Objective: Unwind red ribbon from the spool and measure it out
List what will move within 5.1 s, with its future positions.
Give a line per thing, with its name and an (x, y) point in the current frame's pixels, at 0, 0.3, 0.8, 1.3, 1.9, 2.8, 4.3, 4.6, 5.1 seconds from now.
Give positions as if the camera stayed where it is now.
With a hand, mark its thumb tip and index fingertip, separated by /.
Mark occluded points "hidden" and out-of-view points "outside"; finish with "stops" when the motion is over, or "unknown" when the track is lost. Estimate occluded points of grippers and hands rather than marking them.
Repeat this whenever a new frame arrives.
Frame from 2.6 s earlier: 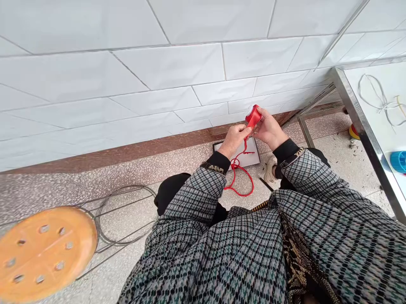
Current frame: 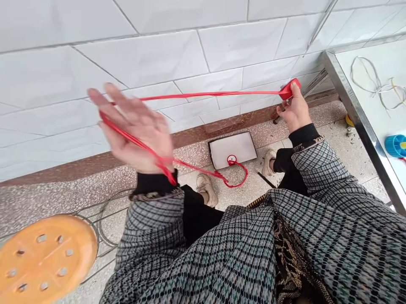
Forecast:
white spool wound with red ribbon: (290, 89) (279, 88) (245, 99) (239, 104) (244, 106) (249, 110) (240, 123) (239, 117) (243, 113)
loose length of red ribbon: (152, 150) (221, 153) (238, 162) (235, 167) (235, 164) (235, 164) (230, 164) (231, 165) (234, 164)
left hand: (140, 117)/(161, 106) (197, 129)/(192, 131) (242, 118)/(240, 115) (241, 119)/(238, 123) (237, 121)/(236, 121) (242, 128)/(241, 133) (242, 136)/(237, 114) (242, 127)/(232, 111) (241, 122)/(239, 129)
right hand: (294, 77)/(279, 88) (280, 78)/(273, 88) (239, 103)/(240, 101) (234, 107)/(235, 110) (239, 101)/(242, 109) (247, 100)/(249, 107) (242, 108)/(243, 119) (233, 117)/(238, 120) (240, 102)/(245, 113)

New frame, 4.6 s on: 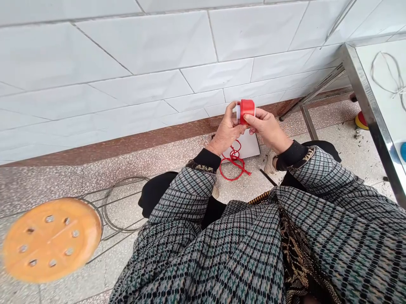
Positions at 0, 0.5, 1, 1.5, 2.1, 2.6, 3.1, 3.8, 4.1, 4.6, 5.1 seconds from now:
white spool wound with red ribbon: (246, 111) (251, 107) (250, 112) (250, 113) (249, 117) (249, 120) (249, 123) (246, 112) (255, 104) (253, 105) (253, 110)
left hand: (248, 122)/(239, 105) (247, 117)/(244, 124) (248, 128)/(242, 136) (250, 127)/(248, 127) (246, 128)/(233, 135) (250, 133)/(232, 135) (251, 133)/(239, 117) (253, 122)/(243, 107) (251, 120)/(244, 117) (251, 122)/(247, 120) (252, 124)/(250, 128)
right hand: (240, 111)/(245, 114) (248, 96)/(252, 107) (251, 106)/(255, 108) (252, 105)/(255, 107) (251, 109)/(252, 109) (250, 111)/(253, 115) (249, 113)/(252, 117) (245, 109)/(250, 117) (250, 99)/(256, 105) (247, 101)/(252, 109) (253, 100)/(254, 109)

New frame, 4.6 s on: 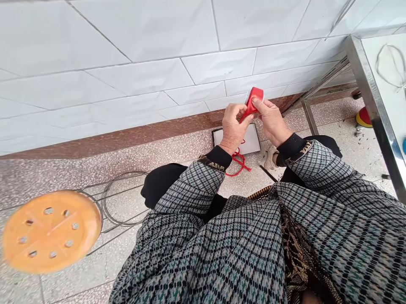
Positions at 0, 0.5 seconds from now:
left hand: (252, 116)/(247, 114) (253, 118)/(251, 123)

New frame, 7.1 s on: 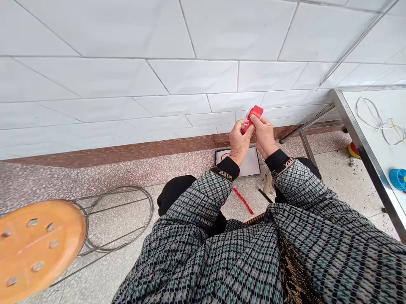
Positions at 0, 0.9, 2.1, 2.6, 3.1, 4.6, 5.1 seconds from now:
white spool wound with red ribbon: (255, 115) (257, 120) (255, 130) (254, 139) (254, 138) (252, 136) (252, 134)
loose length of red ribbon: (240, 196) (236, 190) (233, 180) (232, 174) stops
left hand: (252, 126)/(250, 123) (255, 133)/(253, 136) (249, 139)/(247, 125) (255, 152)/(255, 129) (255, 152)/(249, 128) (253, 149)/(249, 125) (257, 145)/(248, 126)
right hand: (250, 114)/(252, 118) (256, 114)/(256, 120) (258, 120)/(258, 127) (257, 131)/(256, 135) (260, 127)/(256, 136) (257, 131)/(258, 132) (255, 127)/(259, 133)

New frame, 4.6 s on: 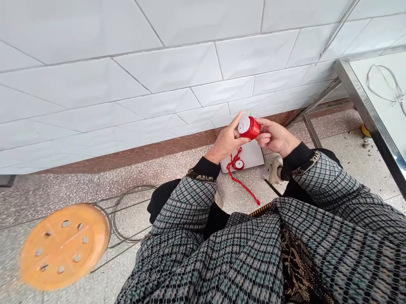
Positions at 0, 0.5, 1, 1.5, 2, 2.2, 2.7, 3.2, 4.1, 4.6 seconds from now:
white spool wound with red ribbon: (249, 127) (247, 125) (254, 121) (252, 126) (250, 127) (253, 122) (254, 123) (248, 128) (249, 129) (252, 128)
loose length of red ribbon: (230, 169) (230, 169) (239, 183) (232, 172) (233, 170) (234, 168) (238, 179) (236, 165) (238, 175) (237, 176)
left hand: (250, 142)/(244, 116) (254, 136)/(244, 116) (256, 134)/(253, 139) (252, 139)/(247, 114) (256, 140)/(248, 116) (256, 131)/(247, 117) (253, 134)/(250, 133) (240, 131)/(239, 131) (254, 144)/(252, 146) (254, 142)/(253, 145)
right hand: (253, 122)/(253, 122) (249, 117)/(254, 124) (258, 114)/(263, 117) (255, 120)/(256, 120) (250, 122)/(254, 127) (247, 124)/(253, 128) (256, 116)/(257, 119) (247, 127)/(251, 137) (253, 125)/(253, 128) (251, 123)/(252, 129)

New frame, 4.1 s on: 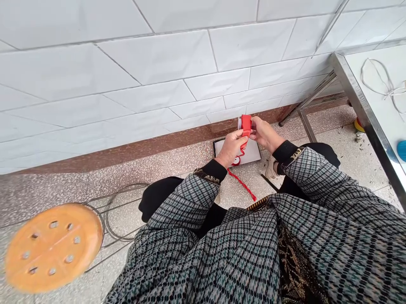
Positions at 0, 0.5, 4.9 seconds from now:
white spool wound with red ribbon: (245, 124) (247, 123) (297, 99)
loose length of red ribbon: (234, 170) (233, 171) (250, 195)
left hand: (250, 138)/(248, 140) (250, 137)/(249, 140) (232, 130)/(227, 127)
right hand: (248, 119)/(249, 122) (247, 118)/(247, 124) (297, 93)/(297, 107)

